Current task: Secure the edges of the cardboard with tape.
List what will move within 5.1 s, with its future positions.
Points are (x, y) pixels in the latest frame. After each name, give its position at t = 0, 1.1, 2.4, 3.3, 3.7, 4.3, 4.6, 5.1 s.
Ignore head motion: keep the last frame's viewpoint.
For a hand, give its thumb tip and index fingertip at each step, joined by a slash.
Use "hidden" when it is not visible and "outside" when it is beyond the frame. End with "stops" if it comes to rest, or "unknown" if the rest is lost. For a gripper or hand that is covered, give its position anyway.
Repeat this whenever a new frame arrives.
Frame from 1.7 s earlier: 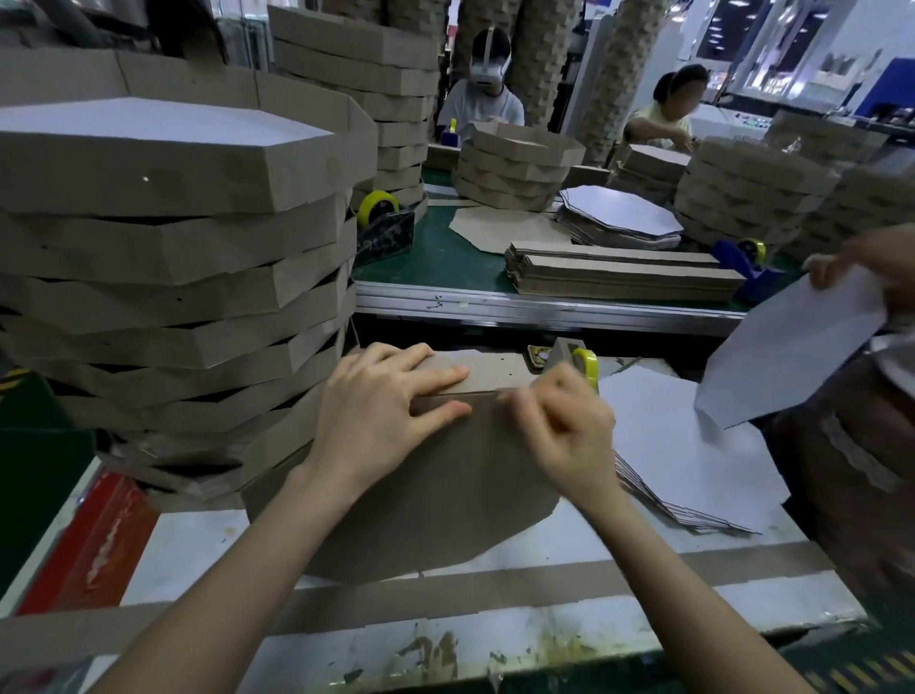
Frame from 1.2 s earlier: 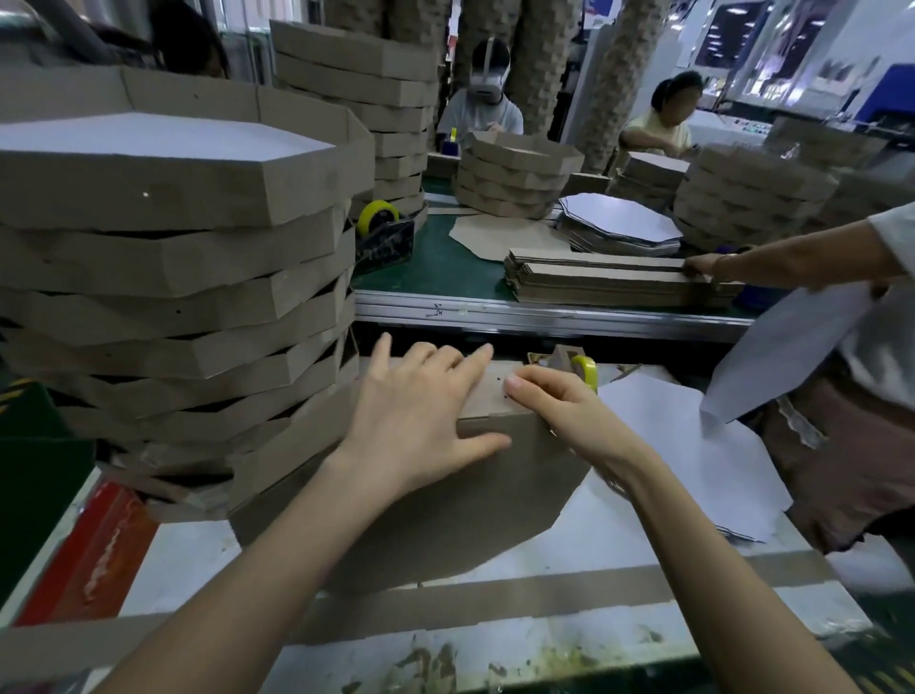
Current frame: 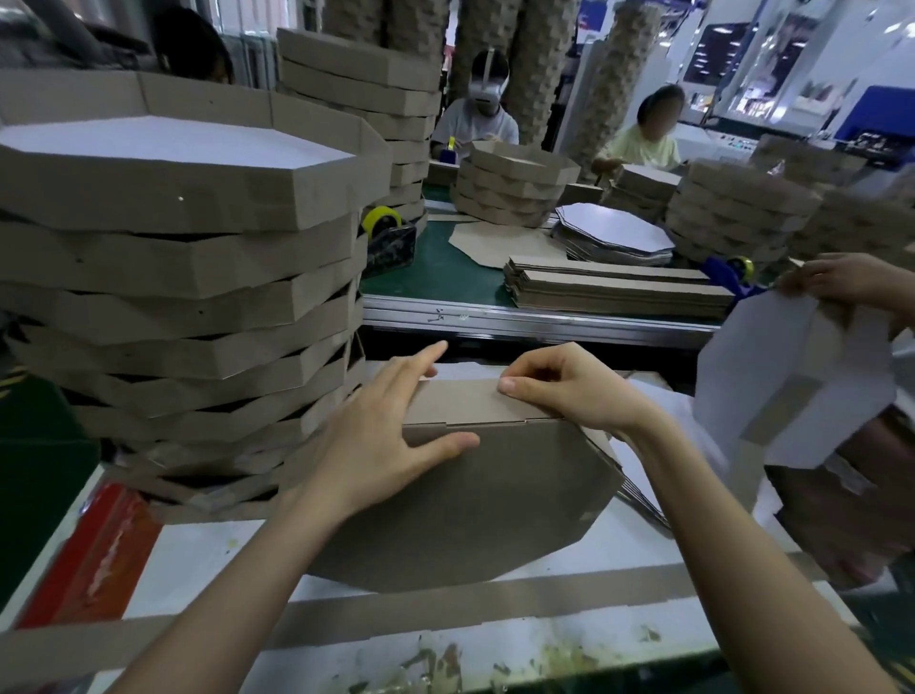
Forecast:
octagonal cardboard box: (450, 484) (448, 477) (502, 452) (505, 451) (502, 450) (474, 468) (461, 481) (439, 501)
left hand: (474, 434)/(447, 340) (481, 412)/(485, 387) (530, 402)/(537, 388) (534, 394)/(540, 380) (528, 399)/(534, 384) (486, 405)/(490, 385) (487, 413)/(482, 353) (472, 433)/(486, 366)
right hand: (498, 381)/(498, 392) (486, 381)/(482, 389) (587, 427)/(587, 432) (596, 425)/(596, 437) (605, 453)/(601, 464) (553, 359)/(552, 341) (538, 342)/(523, 331) (531, 426)/(531, 411)

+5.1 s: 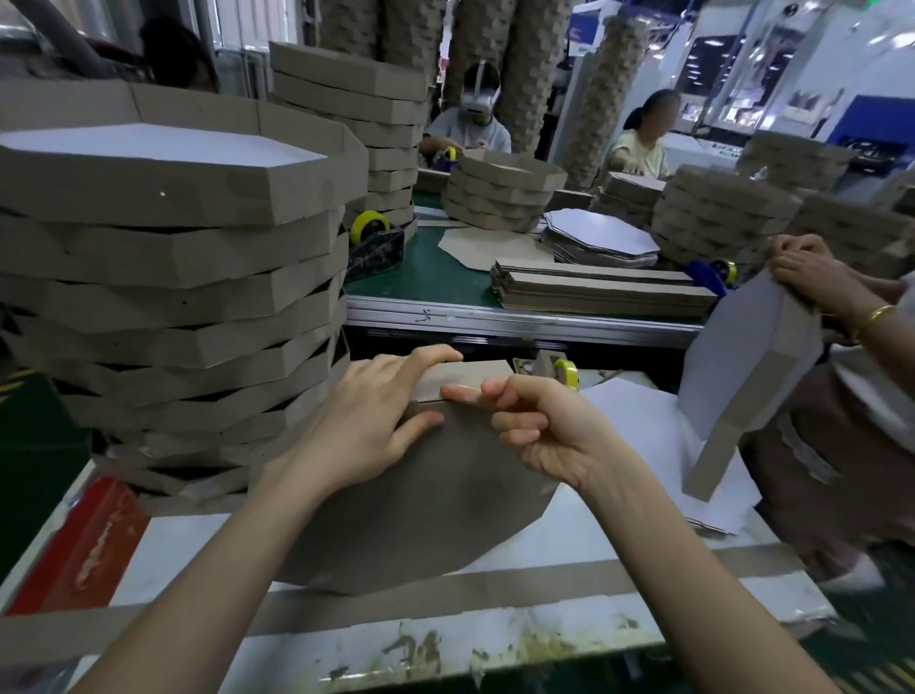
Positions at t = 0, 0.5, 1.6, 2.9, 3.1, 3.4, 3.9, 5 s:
octagonal cardboard box: (407, 479) (401, 479) (408, 470) (418, 474) (423, 471) (449, 460) (417, 468) (441, 448)
left hand: (441, 416)/(453, 352) (438, 409)/(468, 372) (445, 393)/(461, 361) (534, 420)/(513, 322) (543, 438)/(526, 342) (482, 407)/(451, 308) (427, 424)/(404, 339) (472, 397)/(487, 375)
right hand: (496, 409)/(493, 393) (492, 424)/(500, 418) (468, 397)/(475, 404) (512, 381)/(492, 368) (533, 372)/(510, 382) (515, 354)/(515, 372) (457, 373)/(455, 376) (558, 364)/(553, 368)

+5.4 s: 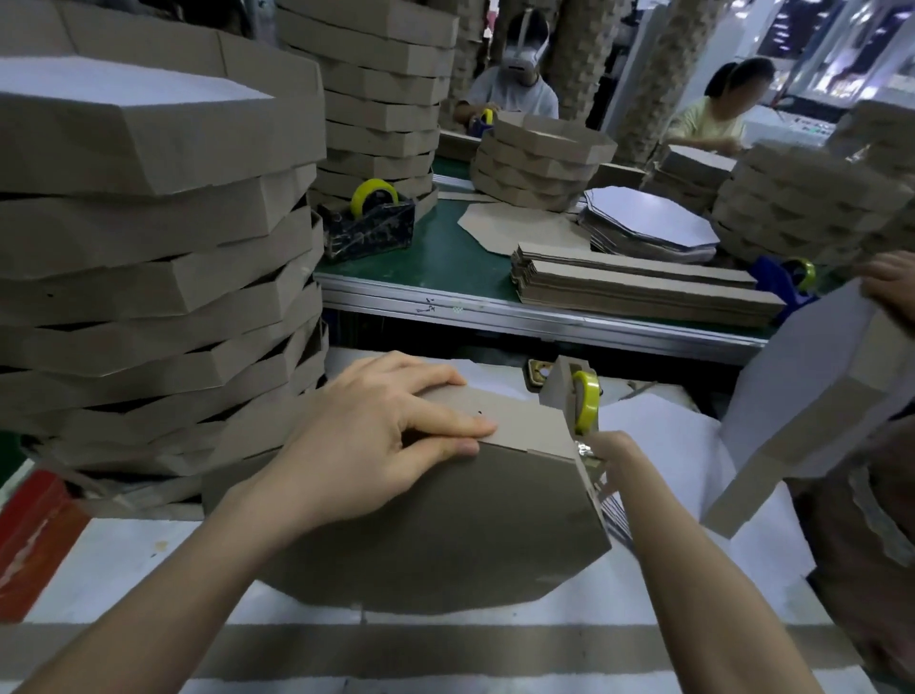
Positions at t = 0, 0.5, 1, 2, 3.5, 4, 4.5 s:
octagonal cardboard box: (415, 501) (416, 483) (425, 484) (359, 543) (343, 548) (366, 532) (373, 513)
left hand: (478, 440)/(501, 420) (473, 411)/(494, 391) (475, 415)/(498, 400) (409, 435)/(405, 417) (455, 430)/(449, 410) (440, 452)/(447, 388) (463, 477)/(464, 359)
right hand: (580, 444)/(586, 460) (585, 428)/(587, 435) (598, 484)/(593, 492) (501, 343)/(505, 334) (441, 483)/(406, 494) (579, 392)/(573, 402) (585, 441)/(590, 447)

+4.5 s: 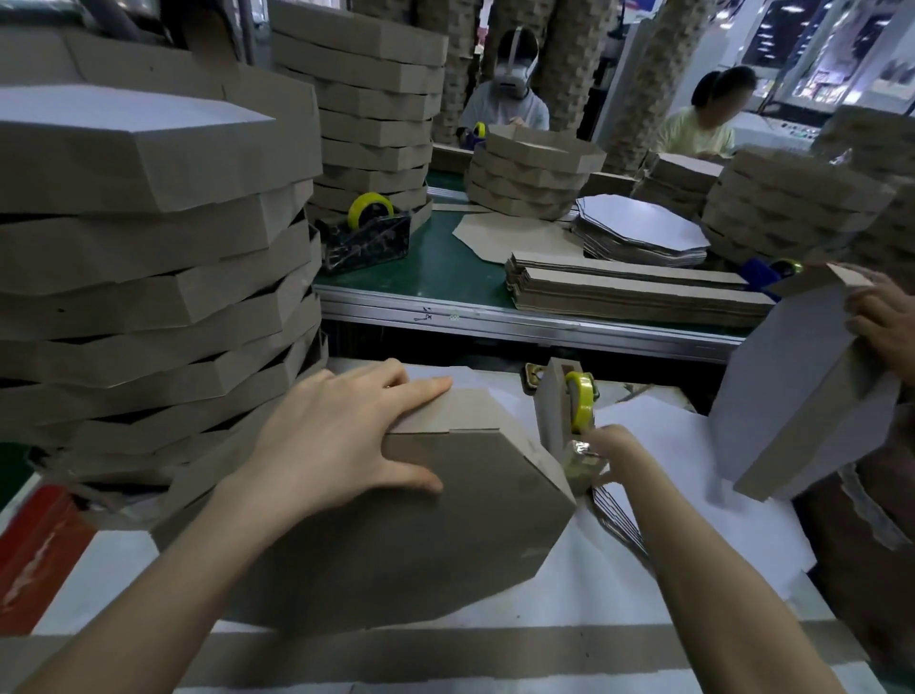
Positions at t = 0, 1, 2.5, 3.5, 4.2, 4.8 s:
octagonal cardboard box: (372, 512) (379, 493) (361, 528) (376, 517) (368, 490) (367, 496)
left hand: (458, 475)/(458, 362) (457, 428)/(455, 358) (435, 455)/(479, 385) (433, 447)/(477, 397) (427, 430)/(466, 380) (430, 436)/(469, 385)
right hand: (581, 443)/(587, 449) (597, 481)/(590, 492) (477, 400)/(464, 402) (492, 415)/(483, 426) (582, 456)/(578, 462) (587, 469)/(582, 476)

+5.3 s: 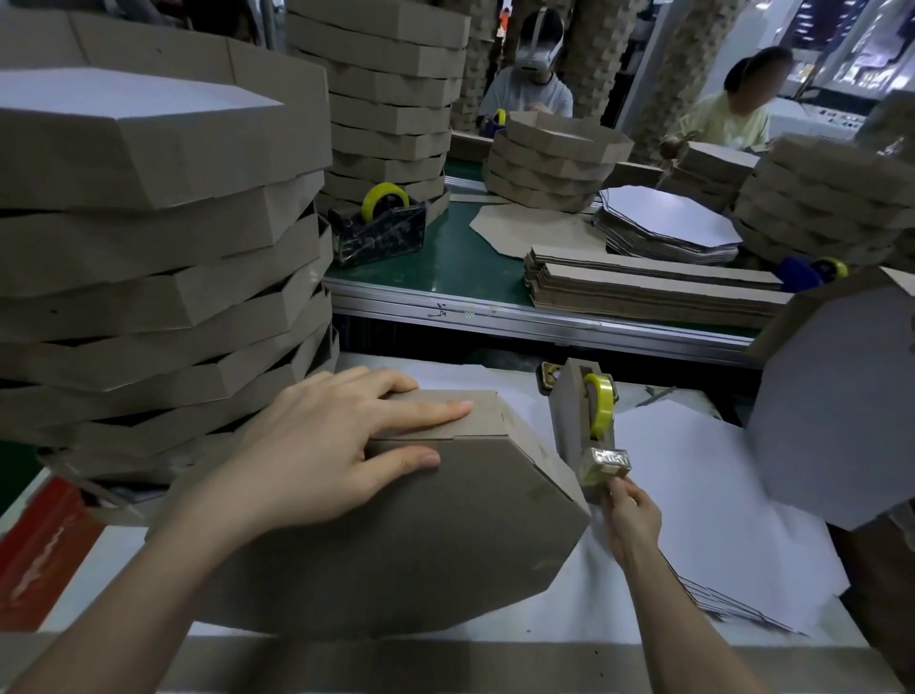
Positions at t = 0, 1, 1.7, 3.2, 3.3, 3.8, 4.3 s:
octagonal cardboard box: (375, 515) (363, 541) (350, 544) (355, 540) (356, 538) (353, 534) (348, 542)
left hand: (440, 448)/(480, 394) (443, 490)/(416, 403) (420, 477)/(432, 444) (417, 483)/(475, 448) (413, 487)/(475, 452) (401, 477)/(453, 453) (380, 484)/(437, 452)
right hand: (611, 486)/(607, 488) (475, 380)/(465, 335) (457, 405)/(462, 388) (460, 430)/(467, 440) (469, 437)/(471, 440) (464, 427)/(462, 438) (447, 445)/(448, 445)

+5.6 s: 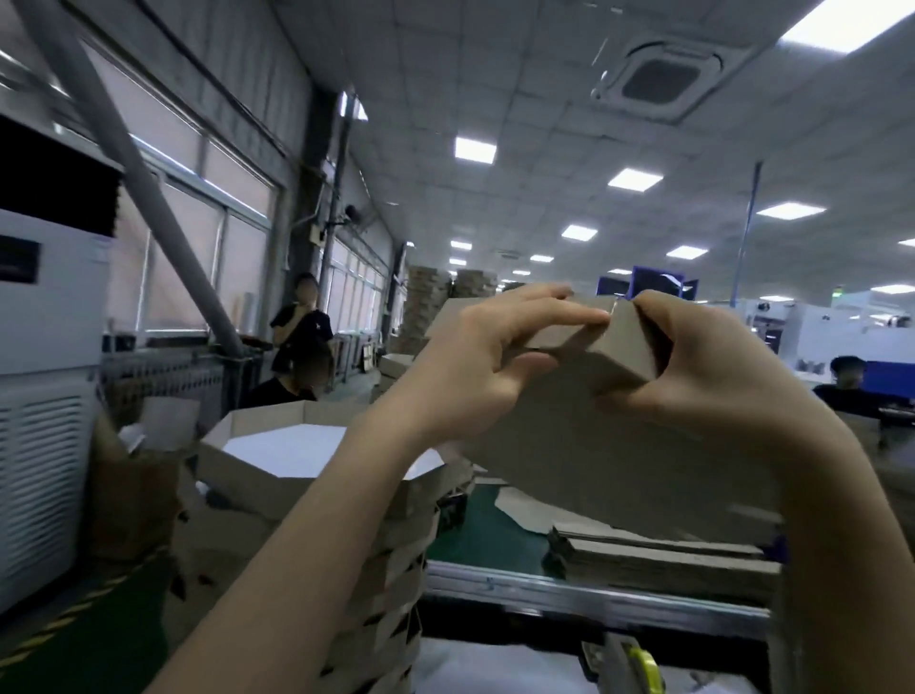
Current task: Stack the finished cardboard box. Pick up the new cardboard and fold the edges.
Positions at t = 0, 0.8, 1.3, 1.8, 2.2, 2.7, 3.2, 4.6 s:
octagonal cardboard box: (622, 422) (404, 327) (360, 384) (348, 413) (361, 425) (360, 428) (370, 450) (370, 450)
flat octagonal cardboard sheet: hidden hidden (510, 596) (510, 596) (510, 596) (510, 596) (510, 596) (554, 639)
left hand: (540, 360)/(595, 311) (337, 313)/(297, 321) (305, 386)/(241, 377) (270, 404)/(191, 408) (394, 446)/(375, 440) (400, 442)/(385, 432) (525, 517)/(526, 521) (503, 616)/(515, 598)
right hand: (593, 396)/(602, 351) (399, 370)/(419, 365) (448, 408)/(459, 380) (450, 414)/(442, 403) (453, 412)/(448, 401) (454, 419)/(446, 411) (551, 457)/(533, 450) (570, 643)/(575, 662)

